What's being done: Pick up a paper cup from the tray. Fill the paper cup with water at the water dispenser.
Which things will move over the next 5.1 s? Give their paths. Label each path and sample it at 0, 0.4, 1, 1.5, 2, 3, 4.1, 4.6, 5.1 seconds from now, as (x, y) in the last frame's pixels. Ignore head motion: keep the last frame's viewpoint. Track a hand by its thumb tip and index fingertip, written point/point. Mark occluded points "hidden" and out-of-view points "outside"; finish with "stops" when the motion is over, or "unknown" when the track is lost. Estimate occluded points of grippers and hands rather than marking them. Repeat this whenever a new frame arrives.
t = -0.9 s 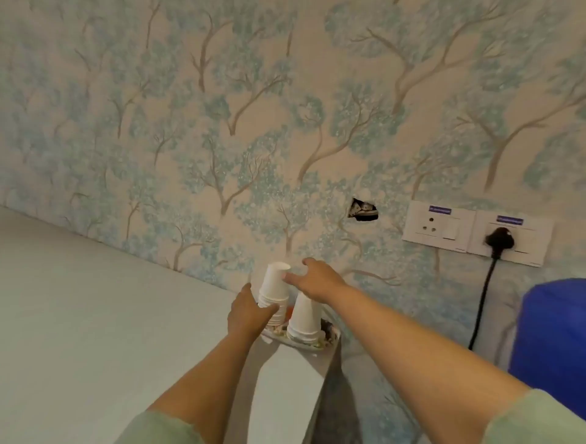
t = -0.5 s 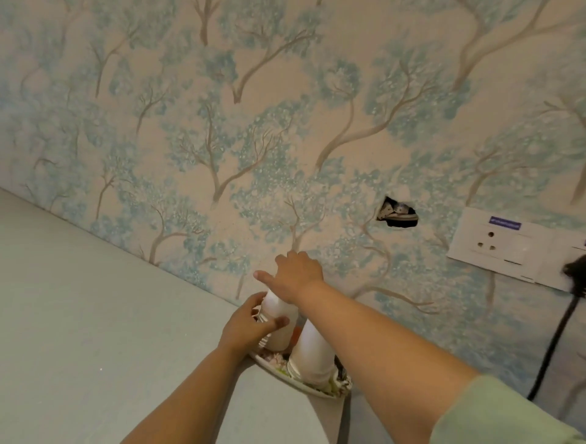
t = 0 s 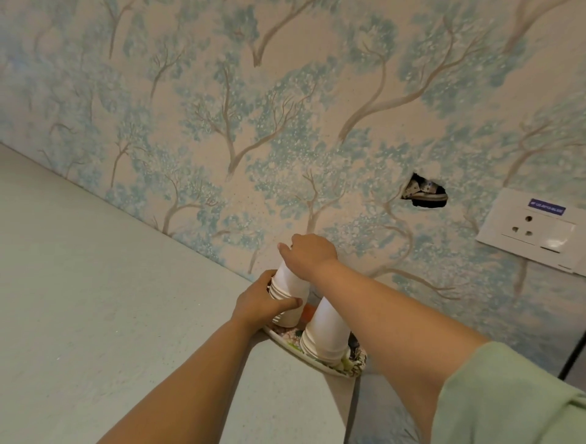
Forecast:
white paper cup: (291, 279) (301, 246) (379, 327) hidden hidden hidden hidden hidden hidden
left hand: (303, 301)/(284, 275) (302, 301)/(284, 279) (312, 355)/(253, 297) unknown
right hand: (281, 241)/(298, 247) (301, 207)/(311, 218) (406, 320)/(371, 319) unknown

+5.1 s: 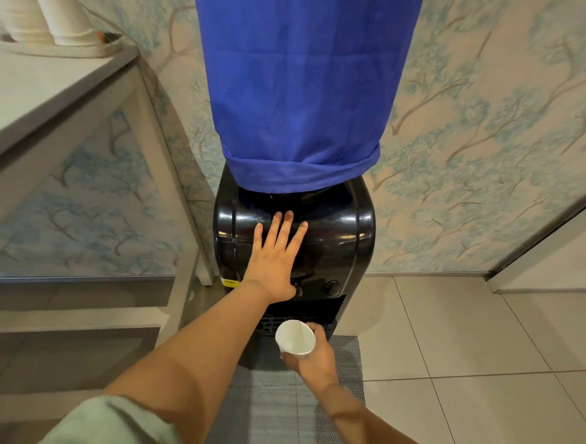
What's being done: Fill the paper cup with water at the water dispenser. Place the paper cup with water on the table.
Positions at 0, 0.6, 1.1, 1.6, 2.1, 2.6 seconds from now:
white paper cup: (295, 340) (262, 315) (99, 217) outside outside outside
left hand: (291, 283)/(303, 219) (217, 255)/(238, 238) outside outside outside outside
right hand: (278, 355)/(301, 327) (241, 341)/(270, 292) (52, 253)/(106, 169) unknown

